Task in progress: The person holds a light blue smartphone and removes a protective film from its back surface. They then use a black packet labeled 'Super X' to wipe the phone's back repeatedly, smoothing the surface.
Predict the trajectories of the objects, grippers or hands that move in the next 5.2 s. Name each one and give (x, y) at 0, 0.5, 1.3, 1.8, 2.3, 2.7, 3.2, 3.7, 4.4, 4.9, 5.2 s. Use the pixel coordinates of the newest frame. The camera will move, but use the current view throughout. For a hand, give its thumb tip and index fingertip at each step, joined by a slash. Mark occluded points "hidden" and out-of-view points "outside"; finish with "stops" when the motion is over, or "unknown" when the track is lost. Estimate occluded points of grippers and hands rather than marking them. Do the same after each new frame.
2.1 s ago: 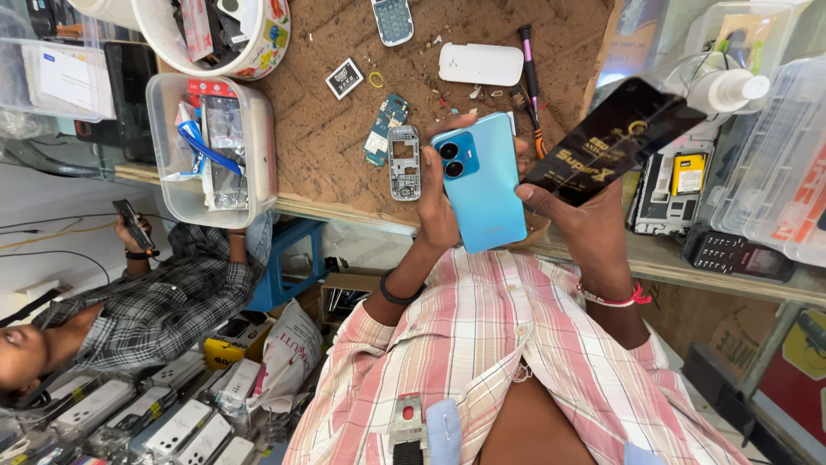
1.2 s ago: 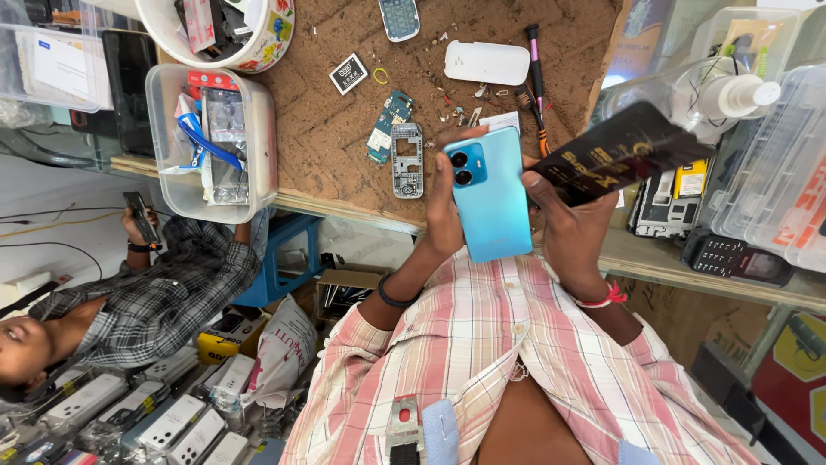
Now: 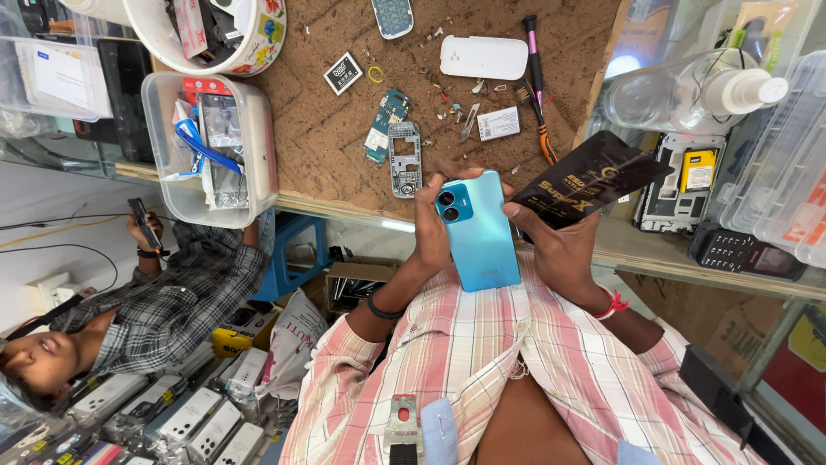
light blue smartphone: (479, 231) (482, 235) (478, 227) (474, 239) (455, 246) (467, 249) (464, 235) (462, 233) (465, 232) (456, 232) (455, 226)
black Super X packet: (587, 182) (588, 160) (596, 172) (600, 184) (587, 189) (591, 222) (573, 181) (561, 174) (566, 162) (548, 151) (550, 147)
left hand: (431, 178)/(482, 174) (438, 180)/(484, 179) (435, 170)/(491, 166) (440, 187)/(486, 189) (419, 193)/(464, 200) (436, 197)/(476, 205) (427, 178)/(472, 180) (422, 177)/(460, 180) (424, 172)/(465, 171) (410, 171)/(456, 169) (408, 164)/(452, 163)
right hand: (508, 207)/(517, 208) (512, 201)/(525, 197) (511, 197)/(518, 196) (507, 194)/(522, 204) (496, 211)/(508, 206) (506, 213)/(512, 214) (497, 213)/(510, 212) (492, 223)/(505, 209) (495, 210)/(505, 201) (500, 198)/(494, 193) (499, 208)/(493, 196)

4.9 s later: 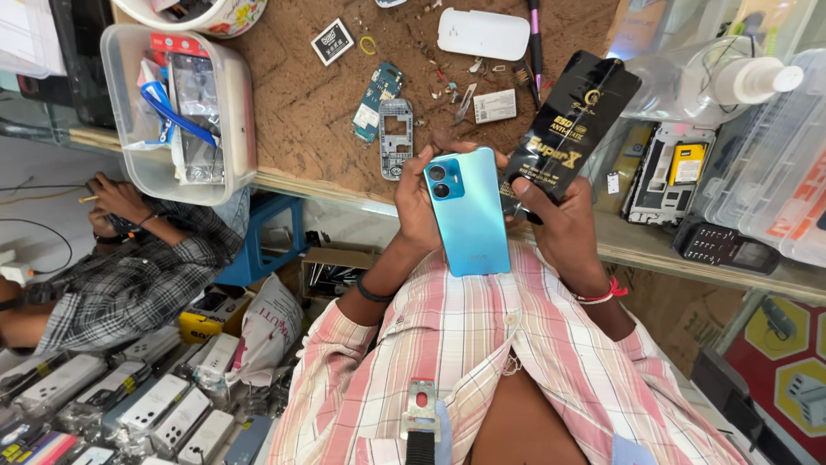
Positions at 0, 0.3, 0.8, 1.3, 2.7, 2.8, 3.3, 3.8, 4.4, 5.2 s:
light blue smartphone: (469, 213) (466, 207) (465, 214) (435, 263) (406, 226) (391, 211) (364, 157) (366, 154) (375, 155) (385, 154)
black Super X packet: (570, 132) (571, 128) (571, 141) (510, 196) (518, 167) (492, 134) (382, 69) (385, 77) (394, 77) (433, 72)
left hand: (423, 147)/(472, 147) (420, 139)/(467, 140) (420, 136)/(469, 143) (390, 195)/(432, 199) (371, 156)/(412, 164) (350, 138)/(388, 148) (315, 94)/(332, 88) (323, 90)/(339, 86) (328, 91)/(345, 87) (344, 91)/(372, 89)
right hand: (517, 179)/(510, 174) (514, 190)/(507, 177) (502, 195)/(507, 180) (467, 252)/(475, 227) (443, 201)/(462, 185) (453, 184)/(479, 162) outside outside outside (448, 98)/(435, 95)

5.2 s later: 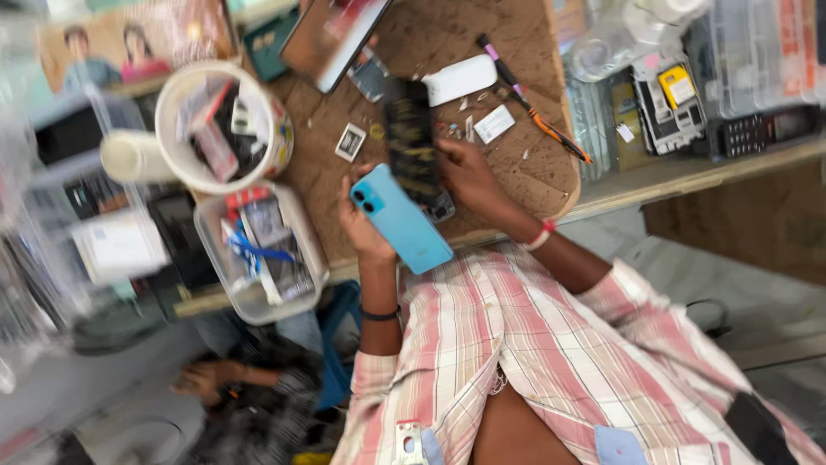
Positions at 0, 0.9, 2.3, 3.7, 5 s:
light blue smartphone: (400, 220) (436, 266) (437, 243) (438, 245) (444, 240)
black Super X packet: (412, 141) (503, 170) (533, 136) (538, 160) (526, 150)
left hand: (349, 186)/(370, 175) (388, 227)/(434, 215) (401, 201)/(447, 193) (408, 209)/(453, 201) (420, 203)/(455, 197)
right hand: (432, 155)/(421, 157) (463, 230)/(464, 217) (475, 195)/(486, 185) (473, 196)/(481, 192) (477, 196)/(485, 181)

